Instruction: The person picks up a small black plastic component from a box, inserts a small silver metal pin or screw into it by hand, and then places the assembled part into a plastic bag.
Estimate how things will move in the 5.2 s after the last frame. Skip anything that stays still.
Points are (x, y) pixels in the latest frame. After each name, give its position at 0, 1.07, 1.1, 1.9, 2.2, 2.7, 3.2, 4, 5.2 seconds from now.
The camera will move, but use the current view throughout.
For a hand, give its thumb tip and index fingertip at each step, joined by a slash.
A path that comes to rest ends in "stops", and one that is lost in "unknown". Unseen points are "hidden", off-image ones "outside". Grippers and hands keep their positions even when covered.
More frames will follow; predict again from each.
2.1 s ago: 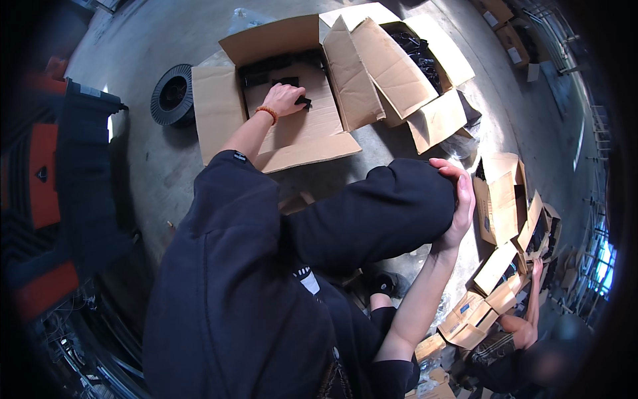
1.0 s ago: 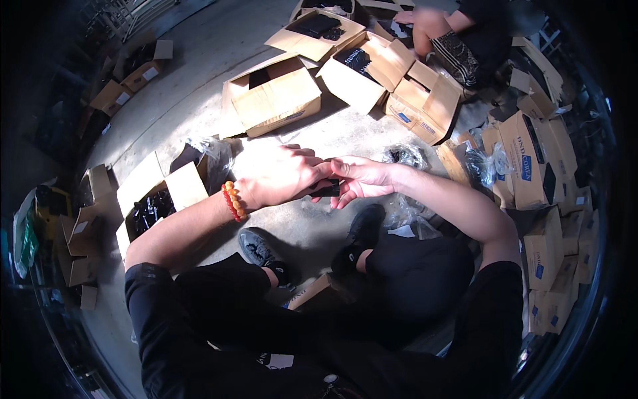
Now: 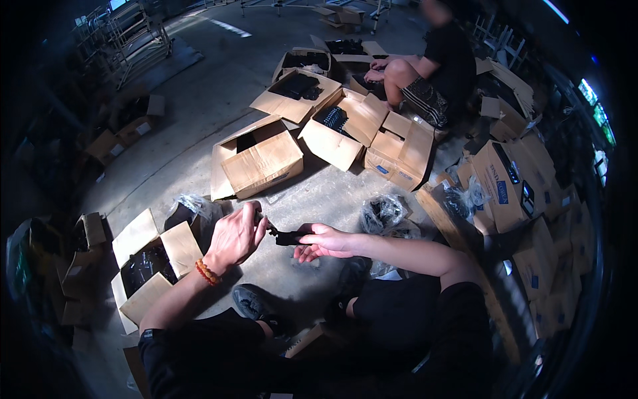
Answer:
large black clamp bracket: (290, 238) (303, 208) (304, 207) (289, 230) (288, 231) (296, 236) (285, 236) (298, 248) (294, 244)
small black curved clamp half: (265, 223) (287, 225) (285, 221) (278, 224) (281, 225) (288, 232) (278, 223) (290, 235) (286, 230)
left hand: (265, 219)/(257, 207) (279, 237)/(287, 227) (278, 235)/(286, 226) (286, 233)/(292, 224) (293, 244)/(297, 233) (296, 248)/(302, 242) (285, 233)/(291, 229) (298, 245)/(307, 245) (291, 240)/(298, 242)
right hand: (300, 238)/(295, 238) (313, 201)/(305, 209) (313, 201)/(304, 208) (292, 248)/(294, 232) (293, 253)/(294, 237) (293, 254)/(306, 234) (396, 217)/(399, 215) (379, 230)/(385, 217) (377, 224)/(382, 222)

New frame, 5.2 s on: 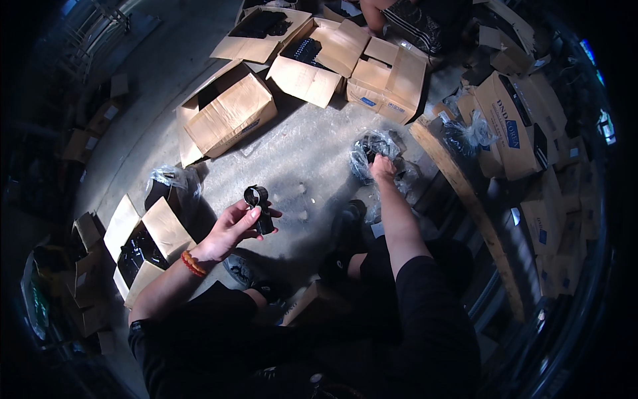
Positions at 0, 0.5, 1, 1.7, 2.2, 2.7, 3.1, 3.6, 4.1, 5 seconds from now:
large black clamp bracket: (262, 211) (265, 212) (263, 212) (238, 185) (219, 179) (219, 184) (229, 200) (218, 180) (223, 175) (230, 170)
small black curved clamp half: (250, 197) (253, 196) (252, 197) (221, 173) (202, 168) (206, 167) (223, 180) (208, 162) (206, 161) (215, 159)
small silver screw: hidden hidden hidden (281, 105) (224, 177) (226, 180) (222, 179) (216, 176) (211, 174) (223, 173)
left hand: (256, 209)/(269, 206) (260, 209)/(271, 205) (257, 210)/(271, 205) (231, 184)/(246, 175) (205, 183)/(228, 175) (206, 186)/(228, 182) (216, 196)/(225, 167) (207, 182)/(210, 159) (200, 179)/(217, 165) (210, 177)/(230, 178)
right hand: (371, 163)/(376, 160) (368, 167)/(373, 164) (369, 169)/(370, 167) (283, 105)/(285, 93) (233, 174)/(224, 171) (231, 183)/(228, 171) (237, 208)/(213, 161) (224, 183)/(217, 145) (231, 182)/(233, 162) (238, 152)/(240, 126)

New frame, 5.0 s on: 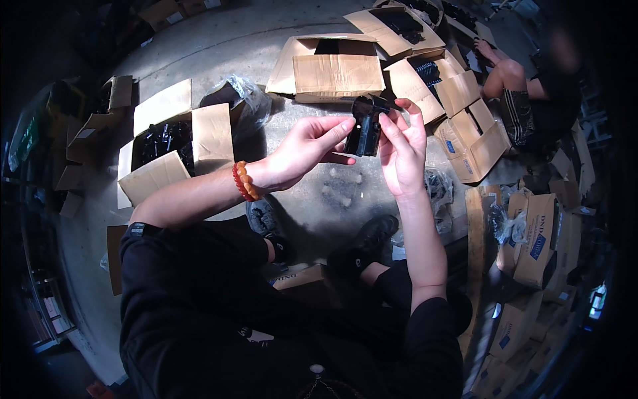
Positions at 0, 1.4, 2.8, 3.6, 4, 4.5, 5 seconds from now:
large black clamp bracket: (366, 128) (347, 128) (352, 153) (343, 149) (348, 128) (354, 125) (354, 130)
small black curved clamp half: (360, 109) (351, 110) (361, 138) (348, 133) (353, 110) (356, 103) (358, 110)
small dark nut: hidden hidden hidden hidden (418, 124) (375, 134) (366, 135)
left hand: (349, 120)/(362, 134) (340, 121)/(356, 128) (351, 139)/(367, 165) (343, 136)/(358, 157) (343, 119)/(364, 131) (343, 110)/(367, 124) (346, 117)/(365, 111)
right hand: (384, 120)/(396, 101) (409, 106)/(409, 106) (410, 219)/(415, 214) (435, 208)/(433, 215) (421, 131)/(421, 124) (375, 142)/(377, 130) (371, 143)/(371, 135)

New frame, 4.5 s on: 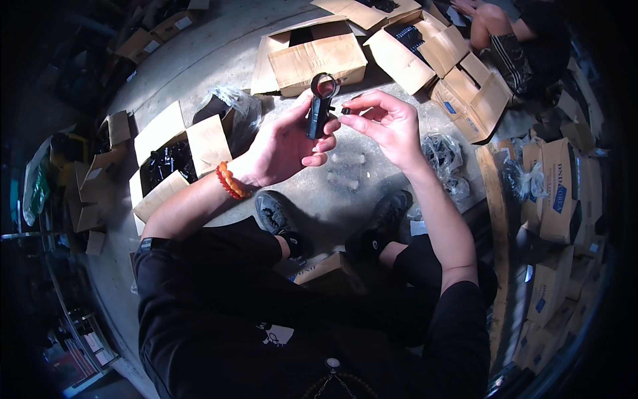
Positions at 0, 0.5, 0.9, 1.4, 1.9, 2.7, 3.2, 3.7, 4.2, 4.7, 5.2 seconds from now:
small black curved clamp half: (315, 86) (320, 92) (323, 91) (326, 94) (320, 90) (319, 88) (320, 91) stops
left hand: (304, 96)/(333, 103) (307, 102)/(330, 91) (309, 100)/(330, 84) (311, 104)/(331, 85) (310, 98)/(341, 114) (310, 99)/(337, 109) (309, 102)/(334, 97) (312, 103)/(336, 94) (311, 103)/(336, 104) stops

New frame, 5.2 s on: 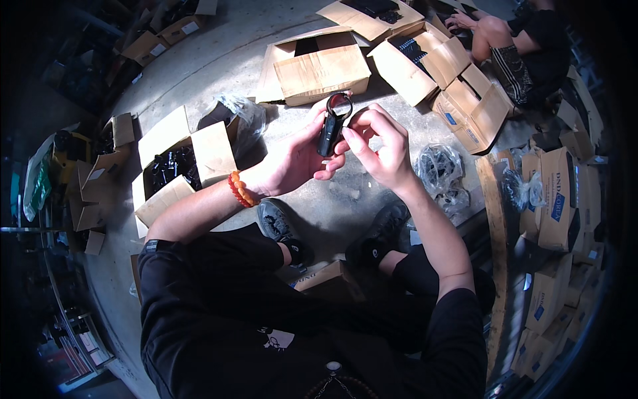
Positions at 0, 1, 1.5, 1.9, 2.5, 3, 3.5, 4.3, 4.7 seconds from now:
left hand: (319, 114)/(344, 114) (336, 144)/(340, 104) (343, 143)/(338, 96) (332, 128)/(339, 96) (336, 131)/(337, 94) (337, 133)/(341, 92) (330, 124)/(340, 93) (331, 120)/(339, 88) (334, 118)/(343, 83)
right hand: (350, 130)/(356, 125) (353, 127)/(347, 110) (351, 128)/(346, 114) (357, 116)/(355, 102) (362, 116)/(362, 104) (359, 122)/(355, 97) (355, 122)/(357, 93) (350, 126)/(355, 118) (354, 123)/(358, 117)

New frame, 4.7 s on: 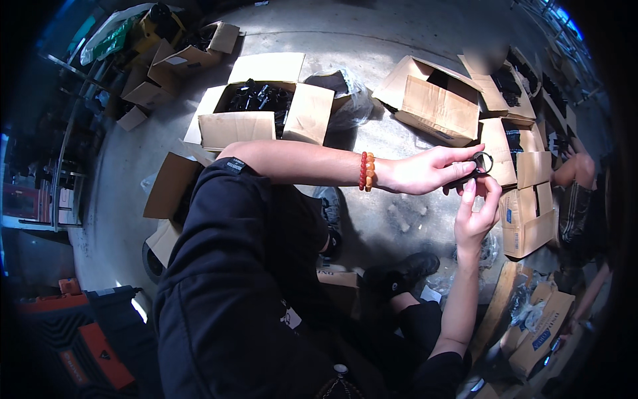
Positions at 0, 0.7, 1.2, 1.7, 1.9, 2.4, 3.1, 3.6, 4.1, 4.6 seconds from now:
large black clamp bracket: (467, 174) (288, 69) (181, 201) hidden hidden hidden hidden hidden hidden hidden
small black curved clamp half: (477, 159) (284, 57) hidden hidden hidden hidden hidden hidden hidden hidden
large black clamp bracket: hidden hidden hidden hidden hidden hidden (180, 158) (480, 157) (468, 210) (428, 197)
small black curved clamp half: hidden hidden (198, 207) (198, 207) (198, 207) (199, 207) (189, 154) (483, 142) (449, 194) (424, 185)
left hand: (472, 169)/(485, 146) (279, 61)/(287, 64) (182, 201)/(178, 196) (206, 219)/(198, 208) (202, 224)/(199, 218) (210, 212)/(203, 201) (180, 159)/(187, 140) (472, 156)/(487, 143) (441, 203)/(444, 200) (419, 202)/(416, 186)
right hand: (473, 180)/(477, 177) (347, 97)/(348, 113) (268, 151)/(271, 155) (244, 168)/(246, 170) (247, 169)/(248, 172) unknown

